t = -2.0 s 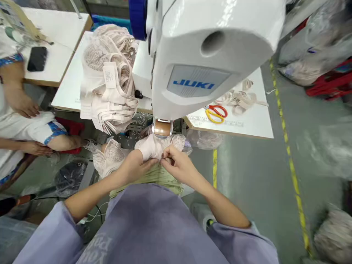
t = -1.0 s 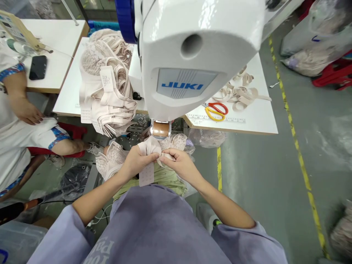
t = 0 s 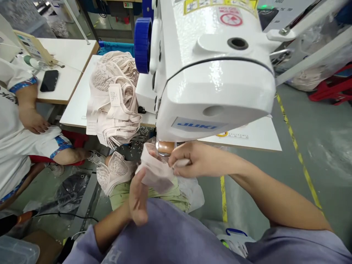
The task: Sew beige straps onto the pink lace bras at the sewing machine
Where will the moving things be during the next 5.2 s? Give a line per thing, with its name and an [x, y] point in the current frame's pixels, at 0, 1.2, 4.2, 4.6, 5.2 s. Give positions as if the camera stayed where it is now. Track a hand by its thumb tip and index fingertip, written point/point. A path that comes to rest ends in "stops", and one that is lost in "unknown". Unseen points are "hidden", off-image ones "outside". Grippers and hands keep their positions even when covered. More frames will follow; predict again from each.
pink lace bra: [157, 169] [158, 149] [159, 150] [162, 150] [163, 153]
left hand: [164, 218]/[139, 167] [160, 165]/[165, 154] [170, 159]/[167, 143] [168, 160]/[167, 141] [170, 167]/[162, 143]
right hand: [174, 171]/[172, 172] [174, 148]/[178, 155] unknown

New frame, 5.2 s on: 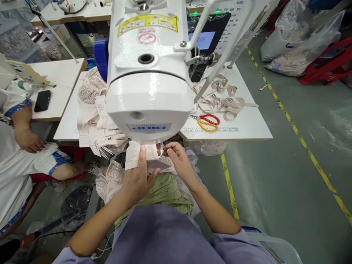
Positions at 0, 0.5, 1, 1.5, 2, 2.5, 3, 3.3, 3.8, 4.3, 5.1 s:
pink lace bra: [150, 157] [163, 171] [145, 167] [148, 167] [155, 164] [151, 169] [143, 169] stops
red and yellow scissors: [206, 122] [206, 122] [206, 122] [206, 122] [206, 122] [201, 135] [166, 193] [158, 189] [168, 195] [155, 192] [188, 140]
left hand: [159, 170]/[145, 147] [156, 198]/[163, 186] [148, 172]/[152, 184] [147, 174]/[151, 180] [150, 171]/[146, 181] [143, 171]/[144, 180] [140, 171]/[143, 180] [140, 171]/[144, 180] [138, 172]/[137, 180] [140, 172]/[141, 180] [137, 172]/[141, 181]
right hand: [167, 150]/[166, 149] [164, 176]/[162, 180] [155, 175]/[152, 171] [152, 175]/[151, 169] [160, 169]/[157, 170] [204, 137]/[206, 132] [174, 196]/[170, 182] [166, 192]/[161, 179] [178, 197]/[170, 182] [163, 193]/[158, 179] [193, 148]/[195, 138]

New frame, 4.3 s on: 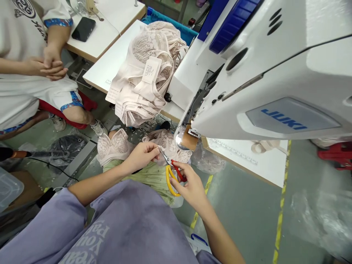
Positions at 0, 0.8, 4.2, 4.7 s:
pink lace bra: [165, 147] [168, 148] [175, 137] [178, 138]
red and yellow scissors: [173, 174] [222, 146] hidden [241, 137]
left hand: [163, 150]/[158, 157] [164, 148]/[161, 158] [174, 152]/[181, 135] [179, 153]/[187, 135]
right hand: [172, 178]/[172, 164] [219, 155]/[223, 147] [211, 129]/[204, 128] [209, 143]/[204, 147]

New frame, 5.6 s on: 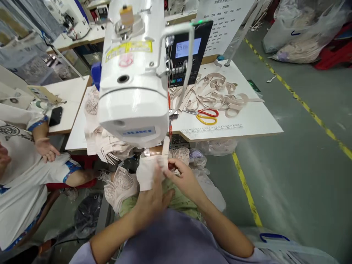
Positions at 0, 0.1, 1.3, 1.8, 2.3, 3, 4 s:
pink lace bra: [154, 169] [163, 176] [167, 187] [180, 164] [158, 168] [177, 203] [163, 191]
red and yellow scissors: [205, 115] [205, 115] [205, 115] [205, 115] [205, 115] [205, 115] [204, 127]
left hand: [170, 189]/[158, 168] [184, 212]/[172, 182] [166, 196]/[156, 178] [140, 172]/[142, 164] [110, 195]/[108, 198] [170, 178]/[173, 183] [159, 186]/[167, 179]
right hand: [165, 168]/[164, 164] [175, 174]/[172, 174] [174, 194]/[169, 197] [233, 157]/[240, 153] [165, 165]/[169, 162] [177, 205]/[180, 212] [202, 120]/[204, 122]

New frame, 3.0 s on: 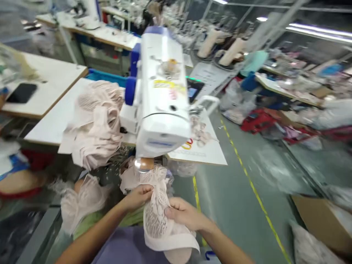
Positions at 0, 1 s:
pink lace bra: [161, 213] [149, 200]
left hand: [156, 188]/[155, 194] [146, 195]/[154, 189]
right hand: [166, 212]/[163, 221] [190, 144]/[190, 146]

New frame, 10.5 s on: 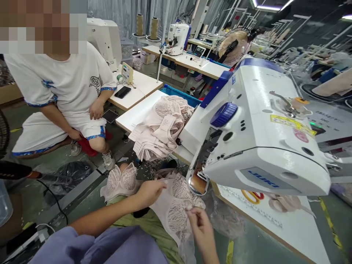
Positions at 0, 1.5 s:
pink lace bra: [176, 209] [170, 188]
left hand: [160, 188]/[165, 188] [168, 211]/[168, 212]

